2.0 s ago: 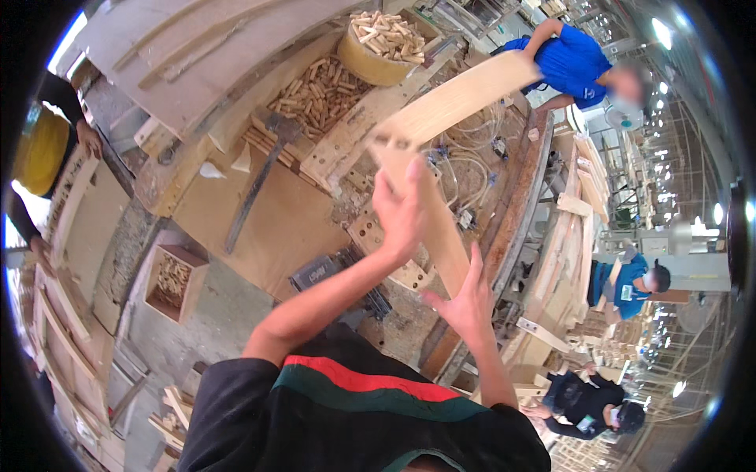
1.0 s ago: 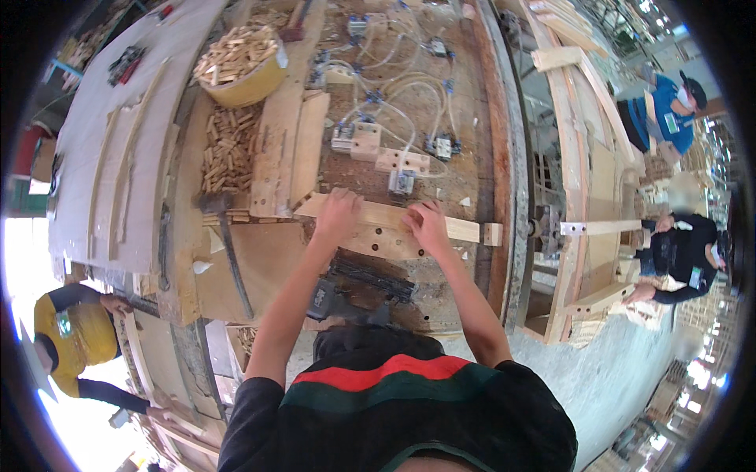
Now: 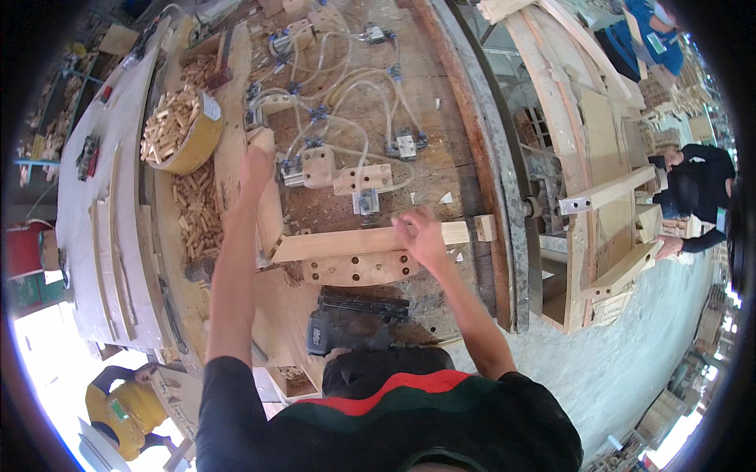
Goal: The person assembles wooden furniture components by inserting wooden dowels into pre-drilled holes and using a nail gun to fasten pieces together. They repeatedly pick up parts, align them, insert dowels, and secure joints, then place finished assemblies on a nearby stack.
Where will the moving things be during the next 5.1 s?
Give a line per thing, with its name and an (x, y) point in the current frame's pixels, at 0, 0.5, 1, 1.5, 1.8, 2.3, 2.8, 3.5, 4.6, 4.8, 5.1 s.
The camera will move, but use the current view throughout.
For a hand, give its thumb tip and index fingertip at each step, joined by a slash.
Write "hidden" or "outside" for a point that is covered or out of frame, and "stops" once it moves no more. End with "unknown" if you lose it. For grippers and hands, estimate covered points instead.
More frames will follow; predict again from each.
L-shaped wooden assembly: (348, 242) (356, 241) (357, 226) stops
curved wooden rail with mitred end: (608, 192) (608, 192) (608, 192) (609, 192) (520, 177) (226, 319) (283, 341) (284, 349) (284, 359) stops
left hand: (274, 149)/(266, 155) (344, 231)/(341, 236) (338, 229)/(336, 228) (367, 294)/(366, 288) (350, 303)/(340, 290) (272, 339)/(230, 319) (298, 346)/(277, 330) (287, 315)/(273, 308) stops
right hand: (398, 222)/(403, 219) (401, 119)/(402, 126) (466, 233)/(466, 227) (596, 189)/(596, 178) (521, 196)/(540, 175) (210, 286)/(242, 280) (224, 184)/(230, 172) (235, 182)/(236, 177) (269, 301)/(270, 294) (213, 233)/(212, 219) (200, 100)/(203, 82)

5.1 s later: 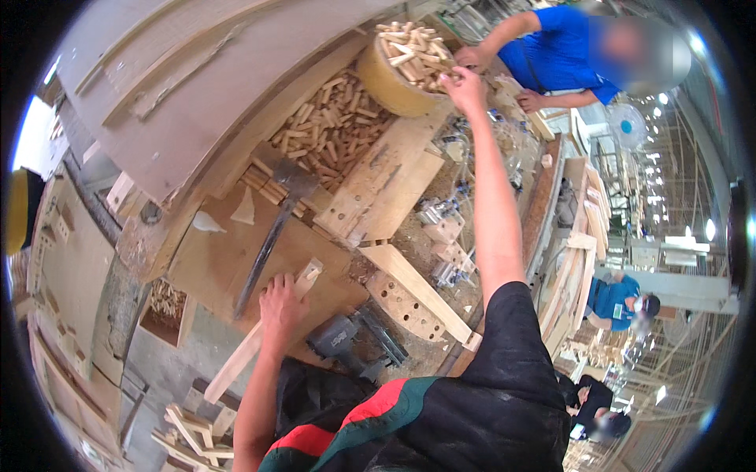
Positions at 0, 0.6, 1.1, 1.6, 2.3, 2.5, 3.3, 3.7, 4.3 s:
curved wooden rail with mitred end: (262, 330) (263, 331) (261, 312) (255, 323) (252, 336) (261, 328) (260, 330) (258, 333) (255, 335)
dark mallet with long handle: (275, 230) (275, 230) (275, 230) (275, 230) (279, 240) (380, 272) (397, 279) (397, 279) (369, 311)
small wooden dowel: (310, 275) (310, 271) (295, 262) (303, 263) (314, 261) (318, 261) (313, 268) (311, 270) (304, 276)
small wooden dowel: (444, 80) (337, 261) (313, 260) (315, 261) (323, 256) (325, 255) (320, 261) (318, 264) (310, 270)
left hand: (304, 297)/(291, 282) (302, 295)/(290, 279) (295, 286)/(278, 269) (299, 288)/(285, 273) (307, 282)/(292, 265) (305, 287)/(293, 273) (303, 292)/(289, 277) (299, 297)/(289, 281) (299, 302)/(287, 288)
right hand: (441, 76)/(453, 71) (345, 254)/(348, 249) (315, 255)/(322, 254) (315, 257)/(323, 255) (288, 182)/(283, 201) (373, 245)/(373, 262) (397, 247)/(384, 278) (413, 242)/(395, 273) (364, 268)/(365, 301)

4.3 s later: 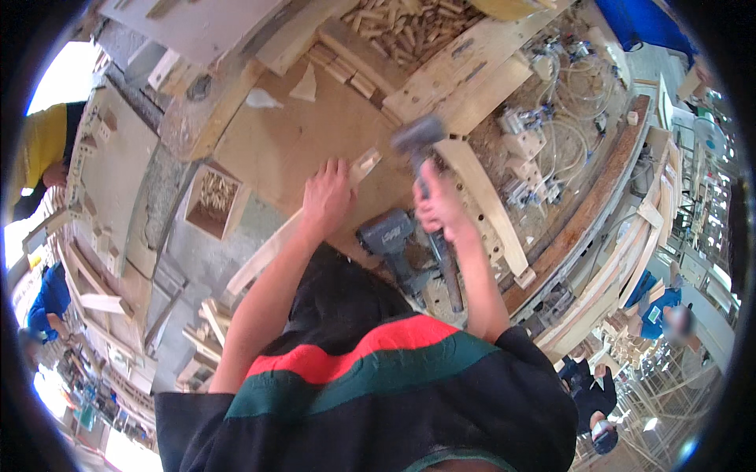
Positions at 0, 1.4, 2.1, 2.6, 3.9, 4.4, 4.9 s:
curved wooden rail with mitred end: (300, 221) (293, 216) (256, 234) (382, 251) (529, 370) (561, 410) (570, 417)
curved wooden rail with two end holes: hidden hidden (572, 381) (561, 371) (574, 428) (583, 455) (587, 455)
dark mallet with long handle: (431, 206) (466, 163) (424, 57) stops
small wooden dowel: (365, 163) (363, 166) hidden hidden (553, 360) (576, 412) (576, 429)
small wooden dowel: (372, 157) (370, 159) hidden hidden (565, 349) (588, 406) (586, 425)
left hand: (355, 190)/(344, 173) (348, 191)/(342, 165) (263, 217)/(268, 190) (401, 258)/(414, 192) (537, 373)/(576, 326) (552, 413)/(606, 397) (550, 423)/(602, 422)
right hand: (434, 159)/(428, 196) (455, 106)/(454, 127) (469, 248)/(470, 239) (551, 354)/(560, 345) (549, 395)/(596, 379) (548, 422)/(608, 385) (554, 431)/(610, 411)

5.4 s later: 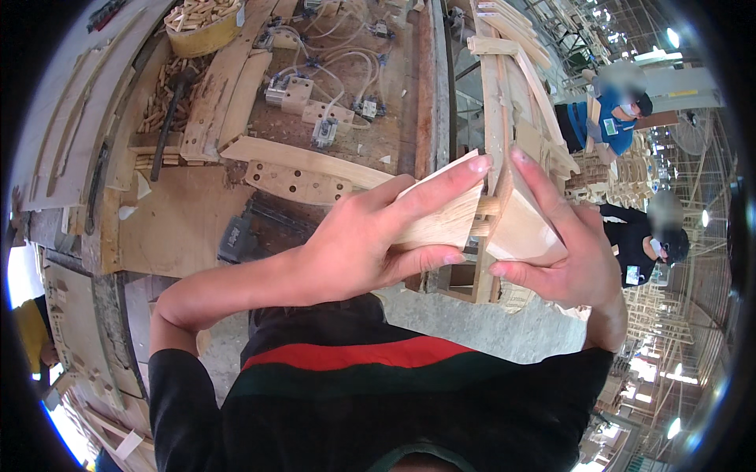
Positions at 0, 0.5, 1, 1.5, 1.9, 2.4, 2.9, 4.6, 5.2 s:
curved wooden rail with mitred end: (431, 218) (377, 210) (429, 251) (520, 235) (475, 265) (498, 321) (496, 292) (528, 286) (528, 286)
curved wooden rail with two end holes: (532, 230) (500, 209) (522, 279) (614, 244) (584, 215) (495, 212) (450, 245) (480, 236) (480, 236)
small wooden dowel: (480, 228) (434, 203) (478, 258) hidden hidden hidden hidden hidden hidden
small wooden dowel: (488, 206) (434, 181) (485, 239) hidden hidden hidden hidden hidden hidden
left hand: (440, 268)/(466, 160) (420, 233)/(424, 128) (445, 282)/(476, 200) (567, 235)/(563, 159) (502, 236)/(490, 222) (445, 365)/(452, 356) (445, 207)/(422, 159) (350, 225)/(350, 225) (285, 176)/(279, 163)
right hand: (499, 278)/(514, 152) (476, 261)/(471, 140) (490, 300)/(513, 202) (592, 262)/(641, 220) (451, 325)/(499, 300) (500, 338)/(511, 311) (498, 304)/(497, 282) (464, 309)/(464, 311) (348, 172)/(353, 173)

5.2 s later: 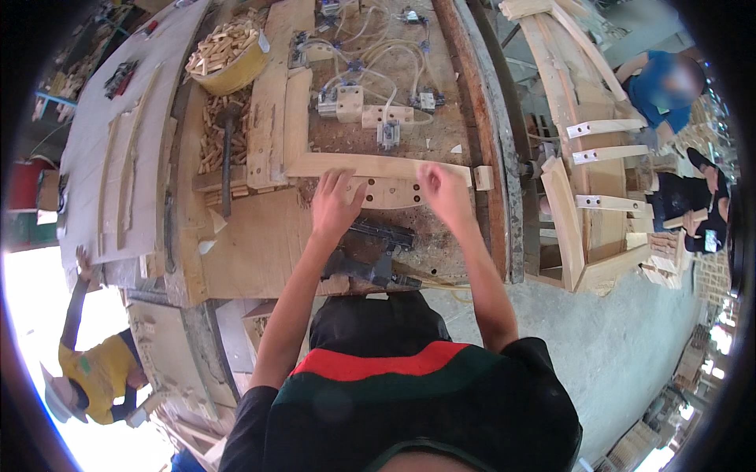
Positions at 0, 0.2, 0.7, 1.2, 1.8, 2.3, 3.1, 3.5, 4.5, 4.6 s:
dark mallet with long handle: (227, 153) (227, 153) (227, 153) (227, 153) (227, 153) (227, 153) (227, 153) (227, 153) (298, 169) (395, 176)
left hand: (358, 188)/(349, 177) (369, 173)/(360, 163) (364, 187)/(360, 193) (362, 192)/(358, 198) (366, 217)/(352, 218) (367, 218)/(353, 220) (367, 218)/(354, 219) (346, 217)/(337, 217) (344, 249)/(342, 241) (375, 275)/(369, 240)
right hand: (421, 173)/(427, 173) (432, 94)/(441, 87) (428, 88)/(433, 89) (427, 88)/(431, 88) (428, 91)/(431, 89) (428, 89)/(433, 89) (430, 92)/(434, 90) (394, 140)/(409, 153) (294, 196)/(292, 201) (360, 187)/(350, 207)

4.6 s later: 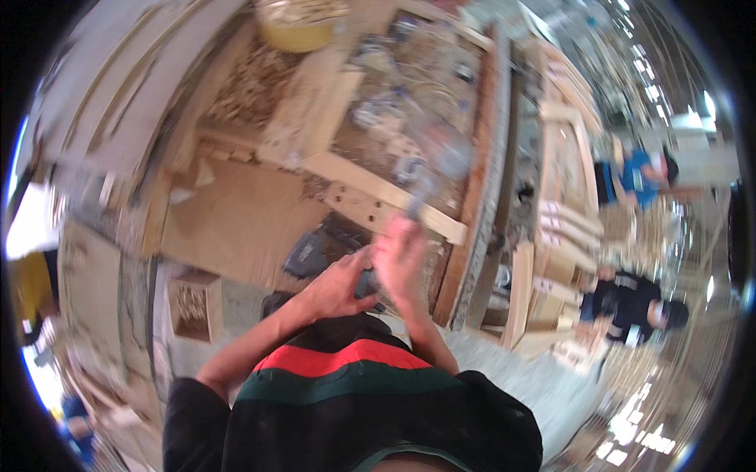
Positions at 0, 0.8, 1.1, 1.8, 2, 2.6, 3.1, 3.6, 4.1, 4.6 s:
dark mallet with long handle: (413, 210) (469, 170) (386, 222) (420, 45) (365, 110) (222, 208) (222, 219) stops
grey pneumatic nail gun: (328, 254) (328, 254) (328, 254) (328, 254) (328, 254) (334, 265) (369, 200) (356, 166) stops
left hand: (368, 292)/(371, 258) (273, 211)/(271, 206) (276, 206)/(274, 200) (277, 210)/(273, 203) (277, 206)/(273, 201) (239, 190)/(231, 189) (332, 223)/(313, 188) (382, 228)/(353, 169) (382, 227)/(353, 168) (382, 221)/(350, 165)
right hand: (403, 214)/(380, 226) (465, 171)/(439, 201) (395, 219)/(401, 224) (403, 47)/(389, 73) (359, 95)/(354, 121) (317, 288)/(338, 259) (360, 218)/(359, 207) (359, 178)/(351, 171) stops

